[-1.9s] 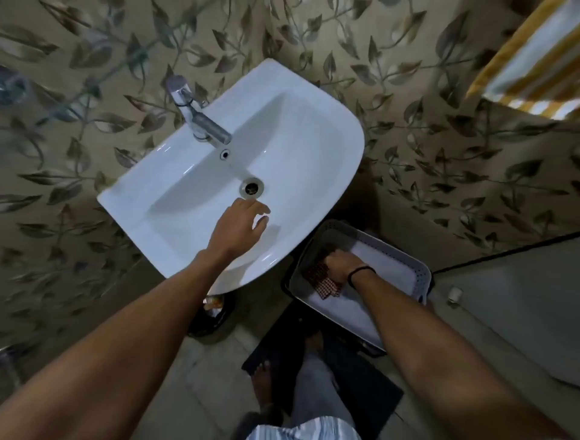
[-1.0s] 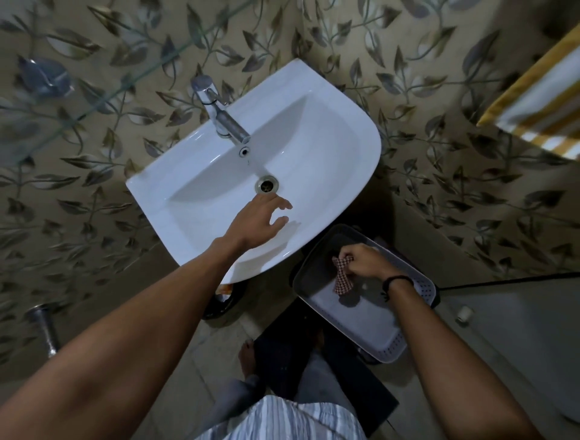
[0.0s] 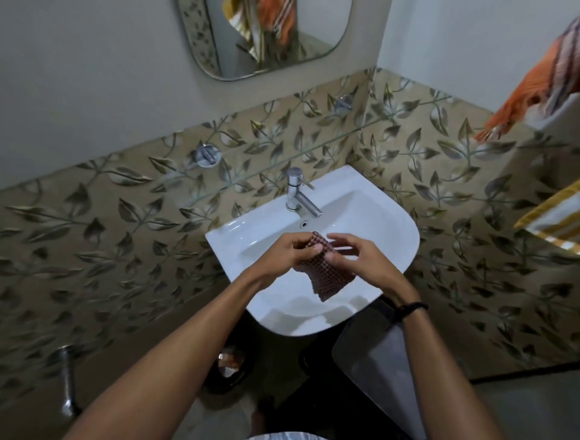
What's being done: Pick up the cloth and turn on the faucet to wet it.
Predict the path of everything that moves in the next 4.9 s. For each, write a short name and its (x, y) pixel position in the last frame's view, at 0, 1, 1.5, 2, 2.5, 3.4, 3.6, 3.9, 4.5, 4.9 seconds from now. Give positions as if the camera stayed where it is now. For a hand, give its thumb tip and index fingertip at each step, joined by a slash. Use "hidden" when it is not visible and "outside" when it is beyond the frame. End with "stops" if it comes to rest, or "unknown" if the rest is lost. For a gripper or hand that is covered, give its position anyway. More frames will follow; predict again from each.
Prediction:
red and white checkered cloth: (325, 269) (279, 232) (256, 210) (259, 224) (268, 218) (284, 210) (284, 210) (274, 215) stops
left hand: (321, 246)/(324, 251) (263, 223)/(267, 218) (238, 217)/(243, 210) (258, 229)/(260, 214) (277, 223)/(273, 202) (286, 216)/(284, 190) (287, 214)/(285, 190) (281, 219)/(276, 202) (297, 215)/(285, 208) (289, 218)/(279, 203)
right hand: (326, 257)/(324, 240) (291, 235)/(294, 234) (272, 228)/(267, 219) (275, 234)/(266, 230) (316, 210)/(310, 208) (309, 205)/(310, 204) stops

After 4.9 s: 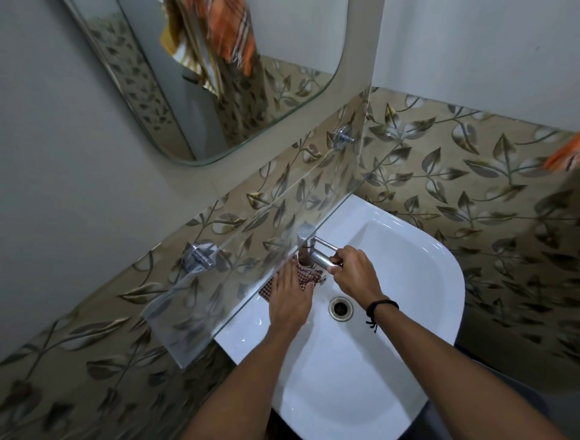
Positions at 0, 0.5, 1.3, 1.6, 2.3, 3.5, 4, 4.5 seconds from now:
red and white checkered cloth: (291, 281) (296, 279) (274, 299) (277, 296) (240, 336) (250, 332) (240, 336) (261, 363)
left hand: (310, 282)/(291, 264) (305, 285)/(291, 259) (286, 307)/(274, 277) (289, 303)/(277, 275) (259, 347)/(235, 317) (268, 339)/(256, 308) (247, 341)/(232, 315) (272, 366)/(254, 338)

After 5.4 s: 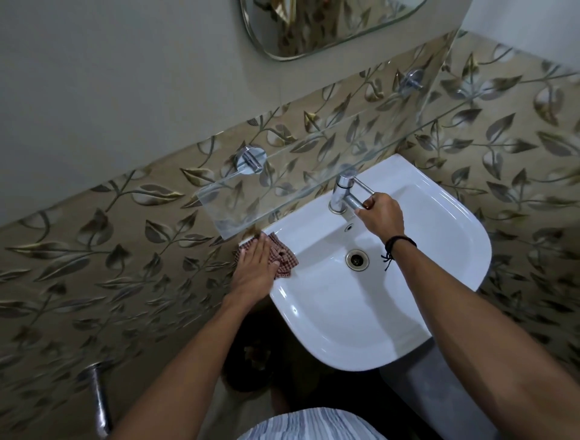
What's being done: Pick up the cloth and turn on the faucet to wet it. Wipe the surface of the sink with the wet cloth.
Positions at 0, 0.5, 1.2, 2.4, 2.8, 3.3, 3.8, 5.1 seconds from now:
red and white checkered cloth: (267, 255) (288, 294) (293, 303) (300, 319) (315, 335) (350, 357) (395, 358) (414, 336)
left hand: (274, 259)/(263, 235) (295, 302)/(284, 275) (305, 313)/(291, 283) (295, 258)/(296, 238) (300, 261)/(299, 241) (326, 292)/(323, 267) (328, 296)/(324, 273) (343, 272)/(344, 247)
right hand: (359, 211)/(367, 214) (358, 211)/(367, 212) (366, 222)/(368, 214) (283, 324)/(290, 305) (292, 338)/(299, 316) (326, 372)/(326, 349) (379, 358)/(380, 342) (429, 330)/(437, 329)

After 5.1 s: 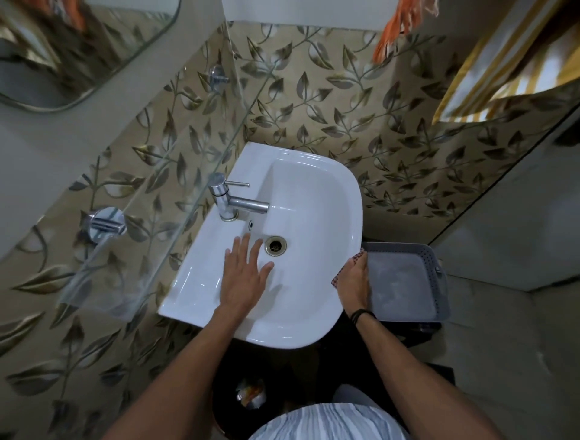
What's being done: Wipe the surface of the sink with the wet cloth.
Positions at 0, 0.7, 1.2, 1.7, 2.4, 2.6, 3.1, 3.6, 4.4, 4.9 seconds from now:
red and white checkered cloth: (348, 270) (353, 243) (353, 231) (354, 221) (354, 206) (350, 191) (351, 188) (325, 163) (328, 165) (305, 155)
left hand: (269, 263)/(256, 243) (287, 181)/(273, 169) (293, 183)/(279, 170) (293, 184)/(277, 173) (291, 186)/(275, 173) (290, 185)/(274, 173) (291, 186)/(276, 175) stops
right hand: (353, 258)/(358, 253) (358, 233)/(365, 225) (357, 221)/(366, 213) (354, 214)/(366, 202) (356, 195)/(361, 189) (351, 179)/(348, 178) (352, 177)/(351, 172) (319, 156)/(314, 151) (326, 157)/(322, 157) (292, 151)/(285, 145)

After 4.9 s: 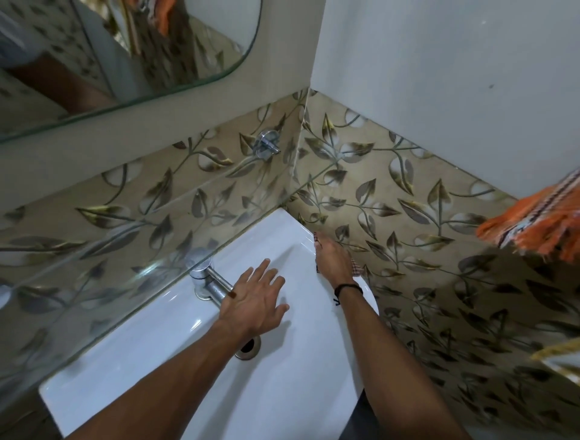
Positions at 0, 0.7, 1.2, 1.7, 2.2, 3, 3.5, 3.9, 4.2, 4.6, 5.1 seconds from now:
red and white checkered cloth: (334, 257) (341, 259) (324, 247) (311, 241) (322, 249) (299, 228) (296, 229) (290, 231) (284, 235) (285, 232) (283, 226)
left hand: (288, 300)/(281, 275) (285, 298)/(281, 272) (284, 301)/(282, 276) (281, 300)/(279, 277) (278, 299)/(277, 278) (276, 299)/(274, 281) (275, 299)/(274, 281) (274, 299)/(273, 282) (275, 300)/(273, 282) (272, 299)/(271, 284) (271, 298)/(271, 282)
right hand: (321, 244)/(319, 233) (328, 268)/(317, 249) (308, 248)/(299, 233) (307, 246)/(297, 232) (316, 253)/(306, 240) (284, 233)/(276, 219) (277, 237)/(266, 225) (277, 236)/(278, 219) (276, 246)/(273, 225) (278, 244)/(274, 223) (269, 237)/(271, 216)

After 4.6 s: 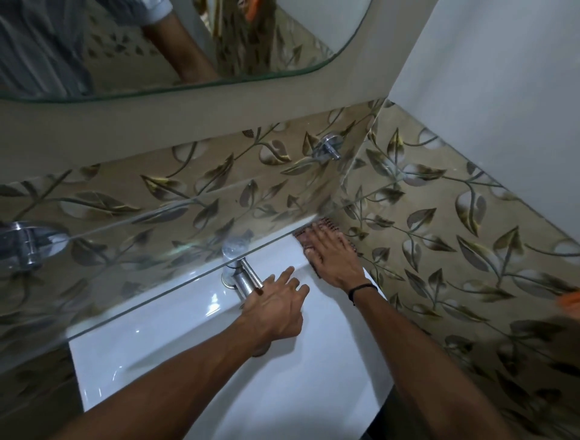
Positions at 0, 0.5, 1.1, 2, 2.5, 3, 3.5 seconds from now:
red and white checkered cloth: (321, 239) (320, 234) (323, 245) (315, 248) (284, 261) (278, 264) (296, 252)
left hand: (295, 306)/(296, 289) (294, 305)/(297, 287) (297, 306)/(298, 287) (201, 326)/(205, 307) (199, 319)/(200, 304) stops
right hand: (311, 250)/(311, 228) (303, 241)/(309, 220) (312, 256)/(314, 233) (295, 247)/(303, 230) (255, 271)/(259, 249) (253, 282)/(254, 258) (277, 255)/(284, 241)

